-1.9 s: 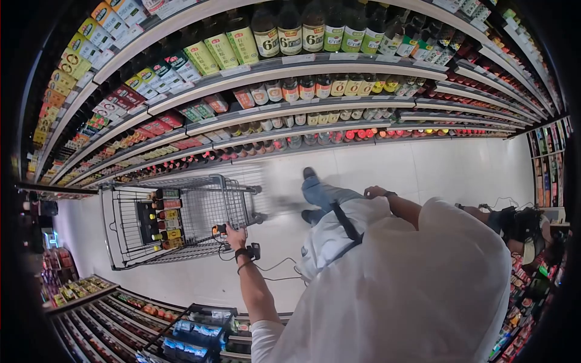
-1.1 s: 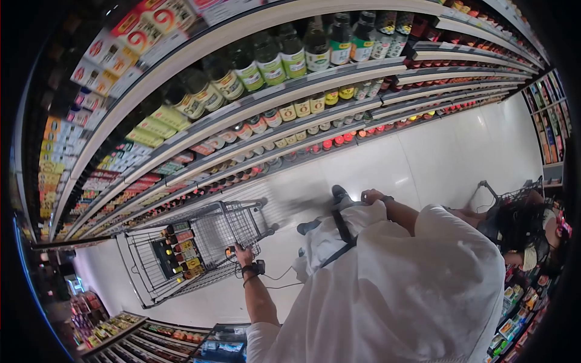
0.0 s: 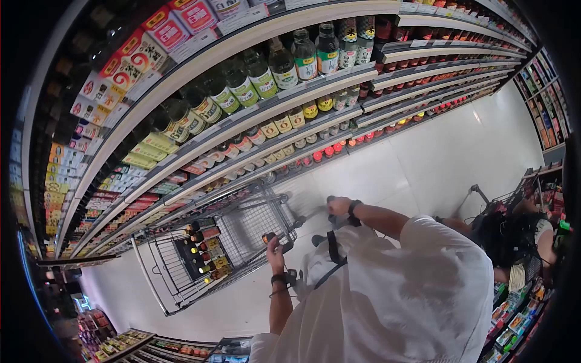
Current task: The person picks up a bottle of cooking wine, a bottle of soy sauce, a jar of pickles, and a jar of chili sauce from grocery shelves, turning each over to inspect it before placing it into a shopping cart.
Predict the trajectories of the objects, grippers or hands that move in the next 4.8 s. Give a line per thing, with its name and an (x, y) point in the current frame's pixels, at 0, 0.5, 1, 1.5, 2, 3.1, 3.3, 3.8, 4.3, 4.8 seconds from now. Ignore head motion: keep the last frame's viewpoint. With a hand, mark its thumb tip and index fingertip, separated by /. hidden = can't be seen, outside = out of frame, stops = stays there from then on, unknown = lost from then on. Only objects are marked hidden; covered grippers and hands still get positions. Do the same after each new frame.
wire shopping cart: (222, 243) (228, 246) (248, 244) (277, 226) (315, 208) (347, 187) (395, 168) (396, 162) (388, 167) (386, 170)
left hand: (279, 246)/(273, 238) (235, 287)/(223, 291) (226, 281)/(219, 291) (240, 281)/(237, 279) (254, 287)/(251, 284) (253, 285)/(245, 292) (256, 285)/(254, 292) (275, 277)/(278, 283) (294, 273)/(297, 279) (295, 266)/(291, 267)
right hand: (331, 212)/(330, 211) (312, 226)/(307, 224) (333, 223)/(326, 215) (354, 214)/(344, 203) (376, 207)/(365, 196) (414, 190)/(408, 176) (418, 186)/(412, 174) (429, 180)/(423, 170) (413, 197)/(412, 186) (411, 199)/(410, 191)

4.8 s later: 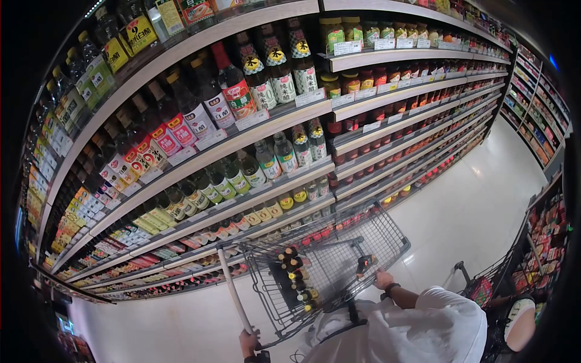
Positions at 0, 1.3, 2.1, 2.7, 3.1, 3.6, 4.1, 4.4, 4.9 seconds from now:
wire shopping cart: (318, 268) (328, 260) (351, 250) (368, 241) stops
left hand: (257, 330)/(255, 330) (260, 320)/(258, 318) (280, 316)/(279, 315) (312, 304)/(310, 303) (326, 298)/(325, 297) stops
right hand: (374, 282)/(375, 274) (383, 279)/(380, 274) (414, 155)/(412, 154) (416, 104)/(411, 106) (381, 78)/(377, 82) (399, 106)/(409, 107) (349, 82)/(350, 70) (332, 79)/(338, 78) (334, 83)/(335, 71)

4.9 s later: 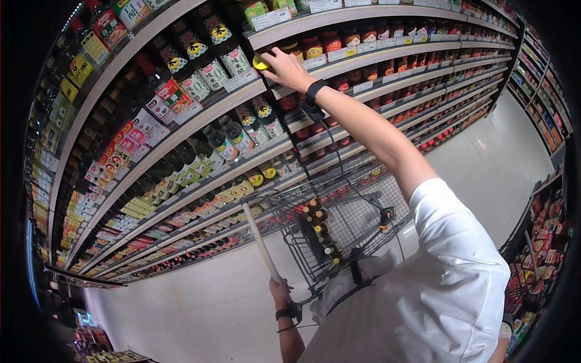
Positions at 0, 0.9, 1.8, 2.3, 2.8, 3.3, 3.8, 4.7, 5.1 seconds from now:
pickle jar with yellow lid: (265, 67) (314, 177) (340, 222) (359, 218) (355, 222) (359, 225) stops
left hand: (284, 280)/(282, 278) (302, 256)/(279, 242) (349, 234)/(319, 203) (301, 243)/(294, 226) (333, 238)/(338, 230) (359, 253)/(348, 236) (360, 254)/(347, 245) (358, 254)/(342, 217) (359, 254)/(342, 217)
right hand: (263, 71)/(264, 57) (312, 173)/(309, 155) (339, 243)/(344, 193) (356, 242)/(363, 191) (357, 247)/(361, 188) (357, 253)/(361, 191) (354, 252)/(362, 197) stops

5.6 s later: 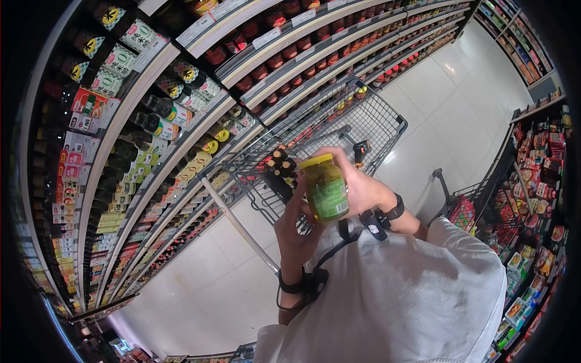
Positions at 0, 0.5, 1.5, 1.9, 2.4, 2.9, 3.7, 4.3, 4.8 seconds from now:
wire shopping cart: (313, 159) (313, 159) (313, 159) (313, 159) (313, 159) (313, 159) (315, 154) (323, 161) (330, 157)
pickle jar with yellow lid: (324, 188) (321, 184) (313, 153) (323, 169) (315, 178) (322, 165) stops
left hand: (331, 218)/(299, 180) (333, 217)/(295, 177) (243, 208)/(221, 205) (239, 215)/(221, 209) (242, 214)/(223, 211) (245, 214)/(226, 208) (246, 216)/(227, 204) (250, 212)/(231, 199) (251, 212)/(233, 198)
right hand: (323, 219)/(315, 152) (323, 209)/(313, 148) (304, 156)/(311, 140) (313, 164)/(316, 155) (303, 172)/(309, 160) (311, 169)/(318, 158) (350, 184)/(352, 182) (359, 188)/(363, 190) (355, 191)/(359, 188)

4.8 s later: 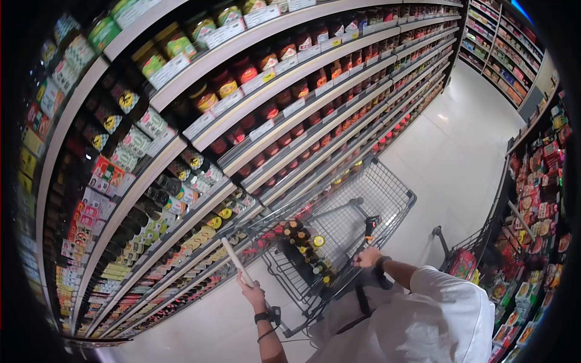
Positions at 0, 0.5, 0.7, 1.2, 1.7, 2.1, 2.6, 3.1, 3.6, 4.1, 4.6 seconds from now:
wire shopping cart: (330, 234) (334, 229) (334, 228) (339, 228) (345, 222) (348, 213) (352, 209) (352, 209) (351, 210) stops
left hand: (256, 284)/(239, 272) (257, 284)/(241, 272) (258, 283)/(243, 271) (265, 275)/(248, 265) (273, 271)/(256, 260) (280, 267)/(263, 256) (287, 263)/(269, 252) (286, 263)/(268, 253) (284, 265)/(266, 254) (289, 260)/(269, 250) (289, 260)/(270, 250)
right hand: (353, 264)/(357, 260) (388, 228)/(387, 227) (389, 226)/(390, 225) (396, 230)/(395, 226) (399, 224)/(398, 222) (401, 214)/(400, 211) (403, 207)/(402, 205) (403, 205)/(402, 205) (402, 204)/(402, 204) (399, 205)/(401, 205) (399, 223)/(399, 219)

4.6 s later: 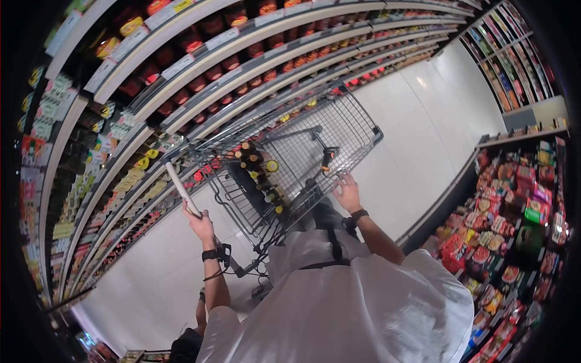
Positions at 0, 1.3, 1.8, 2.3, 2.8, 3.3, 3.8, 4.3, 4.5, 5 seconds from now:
wire shopping cart: (283, 165) (298, 147) (310, 135) (327, 126) (346, 118) (354, 116) (359, 113) (359, 104) (353, 104) (350, 103)
black and orange handheld scanner: (329, 158) (325, 169) (317, 171) (350, 149) stops
left hand: (204, 213)/(185, 201) (216, 210)/(193, 195) (234, 197)/(210, 183) (252, 180)/(231, 167) (273, 165)/(252, 151) (285, 156)/(265, 141) (300, 155)/(276, 142) (290, 126)/(287, 122) (296, 125)/(292, 126) (299, 128)/(295, 127)
right hand: (335, 188)/(336, 183) (334, 175)/(327, 178) (330, 183)/(327, 182) (335, 188)/(335, 182) (348, 186)/(343, 185) (356, 183)/(351, 182) (360, 170)/(352, 170) (357, 176)/(357, 173) (351, 176)/(351, 180) (350, 181)/(353, 179)

